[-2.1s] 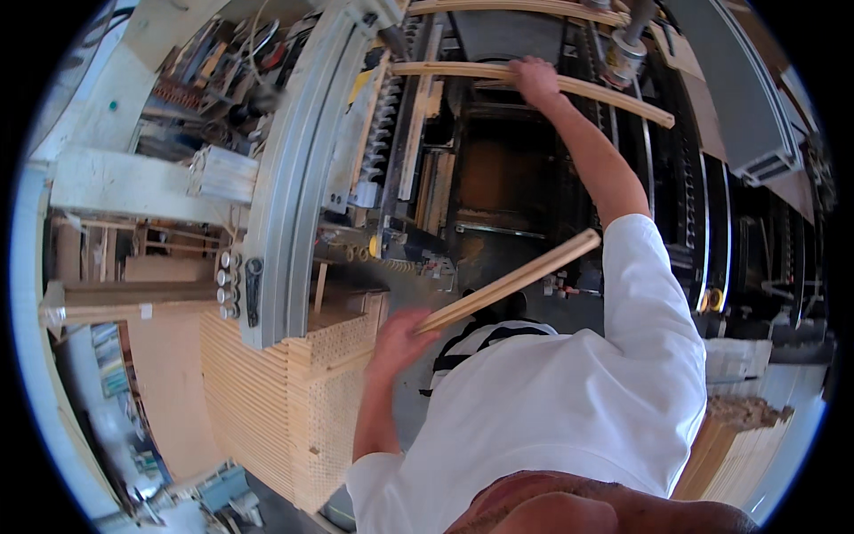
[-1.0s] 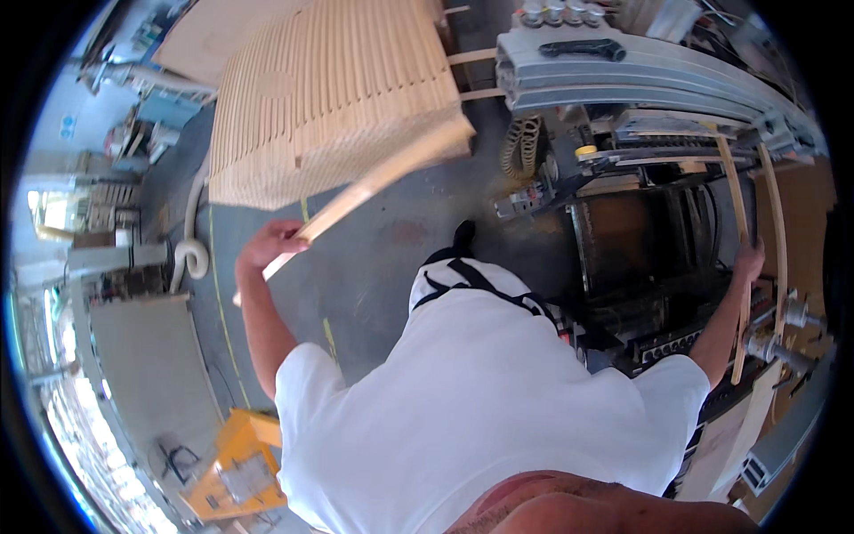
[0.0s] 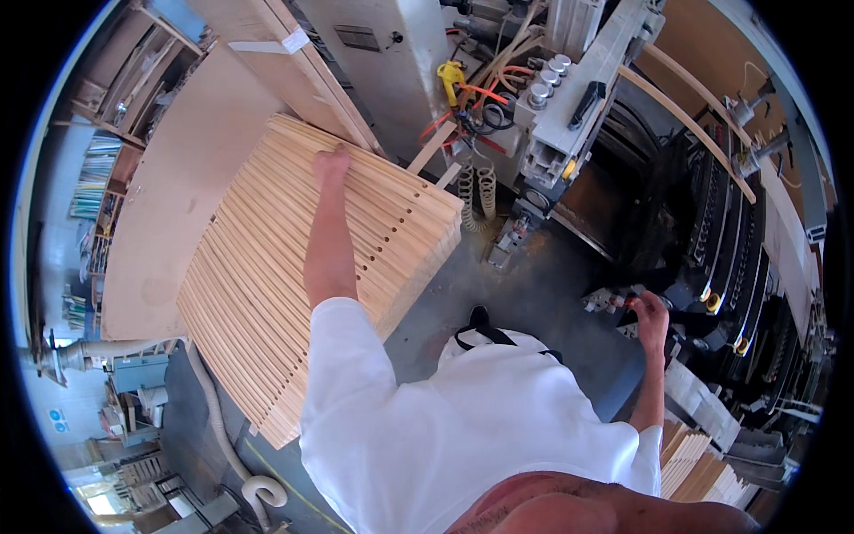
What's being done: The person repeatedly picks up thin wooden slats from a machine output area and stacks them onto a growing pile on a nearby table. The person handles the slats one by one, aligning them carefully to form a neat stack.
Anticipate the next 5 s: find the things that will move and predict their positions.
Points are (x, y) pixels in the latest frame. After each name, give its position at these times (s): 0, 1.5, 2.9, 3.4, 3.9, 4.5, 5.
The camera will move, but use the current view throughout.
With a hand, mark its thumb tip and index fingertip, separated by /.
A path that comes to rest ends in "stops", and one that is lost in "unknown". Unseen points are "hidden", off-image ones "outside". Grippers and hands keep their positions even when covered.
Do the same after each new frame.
grooved wooden slat: (697, 128) (697, 128) (685, 199) (624, 248) (527, 288) (378, 357) (327, 212)
grooved wooden slat: hidden hidden (733, 281) (695, 147) (691, 132) (698, 132) (700, 131)
left hand: (340, 145)/(334, 160) (463, 185)/(439, 153) (685, 212)/(687, 202) (612, 262)/(613, 239) (519, 310)/(508, 299) (378, 394)/(373, 387) (326, 196)/(325, 211)
right hand: (637, 302)/(641, 294) (644, 443)/(656, 440) (734, 288)/(739, 271) (684, 138)/(685, 132) (678, 125)/(681, 123) (685, 113)/(690, 107) (612, 214)/(613, 205)

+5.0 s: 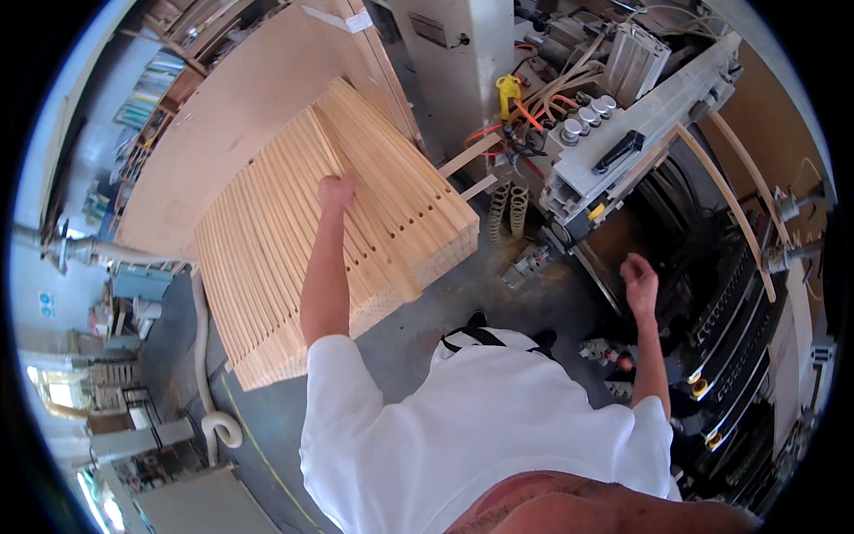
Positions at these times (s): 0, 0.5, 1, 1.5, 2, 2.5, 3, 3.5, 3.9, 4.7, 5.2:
grooved wooden slat: (350, 190) (382, 164) hidden hidden hidden hidden hidden hidden hidden hidden hidden
grooved wooden slat: (738, 210) (738, 210) (738, 210) (738, 210) (738, 210) (730, 203) (700, 260) (632, 304) (567, 311) (406, 357) (338, 221)
grooved wooden slat: hidden hidden hidden hidden outside outside (724, 370) (730, 226) (731, 210) stops
left hand: (353, 174)/(349, 188) (391, 151)/(372, 142) (458, 218)/(445, 178) (451, 182)/(429, 147) (597, 271)/(609, 250) (717, 217)/(725, 192) (699, 278)/(706, 269) (617, 320)/(630, 309) (546, 329)/(551, 307) (385, 394)/(383, 371) (337, 197)/(335, 208)
right hand: (624, 266)/(628, 257) (595, 347)/(602, 341) (577, 415)/(586, 408) (575, 500)/(585, 500) outside outside (722, 386)/(735, 368) (721, 215)/(722, 201) (721, 200)/(724, 195) (722, 184)/(730, 180) (544, 286)/(545, 268)

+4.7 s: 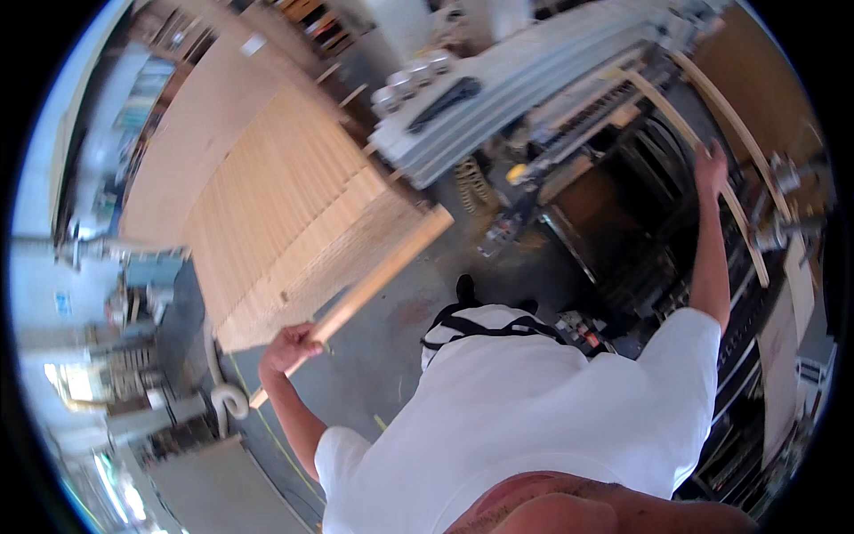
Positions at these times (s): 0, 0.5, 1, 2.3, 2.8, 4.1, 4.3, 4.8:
grooved wooden slat: (334, 318) (278, 205) (314, 159) (323, 171) hidden hidden hidden hidden
grooved wooden slat: (713, 167) (713, 170) (713, 170) (713, 170) (713, 170) (700, 190) (647, 260) (555, 287)
grooved wooden slat: hidden hidden hidden hidden hidden (658, 439) (711, 316) (707, 181)
left hand: (319, 350)/(321, 331) (290, 182)/(292, 191) (327, 132)/(319, 130) (340, 135)/(330, 124) (437, 258)/(450, 250) (694, 199)/(699, 189) (644, 279)/(655, 266) (559, 318)/(570, 309)
right hand: (698, 142)/(710, 137) (474, 253)/(477, 235) (409, 270)/(413, 254) (375, 223)/(380, 222) (520, 409)/(530, 409) (649, 451)/(672, 439) (709, 319)/(719, 298) (695, 169)/(698, 158)

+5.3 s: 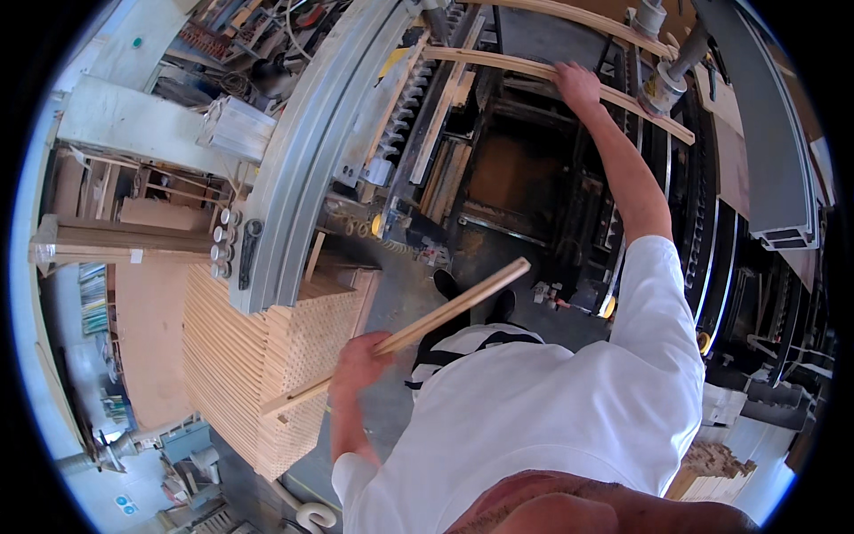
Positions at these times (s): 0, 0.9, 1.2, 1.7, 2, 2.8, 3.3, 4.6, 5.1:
grooved wooden slat: (390, 346) (234, 382) (226, 332) hidden hidden hidden hidden hidden hidden
grooved wooden slat: (571, 77) (570, 76) (570, 76) (570, 76) (570, 76) (570, 76) (557, 75) (402, 324) (358, 365)
grooved wooden slat: hidden hidden hidden hidden hidden (581, 533) (626, 475) (576, 78) (574, 79)
left hand: (393, 359)/(389, 338) (247, 388)/(253, 384) (232, 309)/(237, 317) (265, 292)/(246, 278) (289, 308)/(269, 290) (482, 270)/(481, 244) (548, 96)/(543, 62) (406, 337)/(402, 318) (359, 380)/(352, 365)
right hand: (555, 78)/(559, 72) (469, 150)/(475, 135) (445, 272)/(447, 257) (503, 357)/(510, 344) (518, 412)/(528, 403) (581, 522)/(587, 523) (614, 485)/(631, 475) (561, 79)/(562, 70) (559, 76)/(560, 67)

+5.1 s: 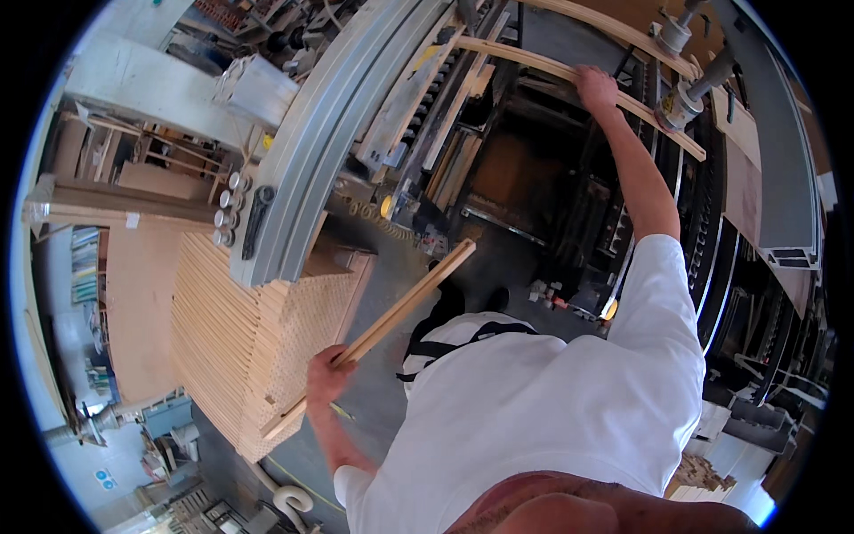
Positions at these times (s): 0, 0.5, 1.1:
grooved wooden slat: (354, 351) (265, 407) (231, 292)
grooved wooden slat: (594, 84) (560, 90) (510, 101)
left hand: (353, 367)/(346, 351) (273, 428)/(269, 418) (227, 272)/(230, 279)
right hand: (576, 80)/(578, 71) (539, 82)/(547, 70) (395, 304)/(389, 288)

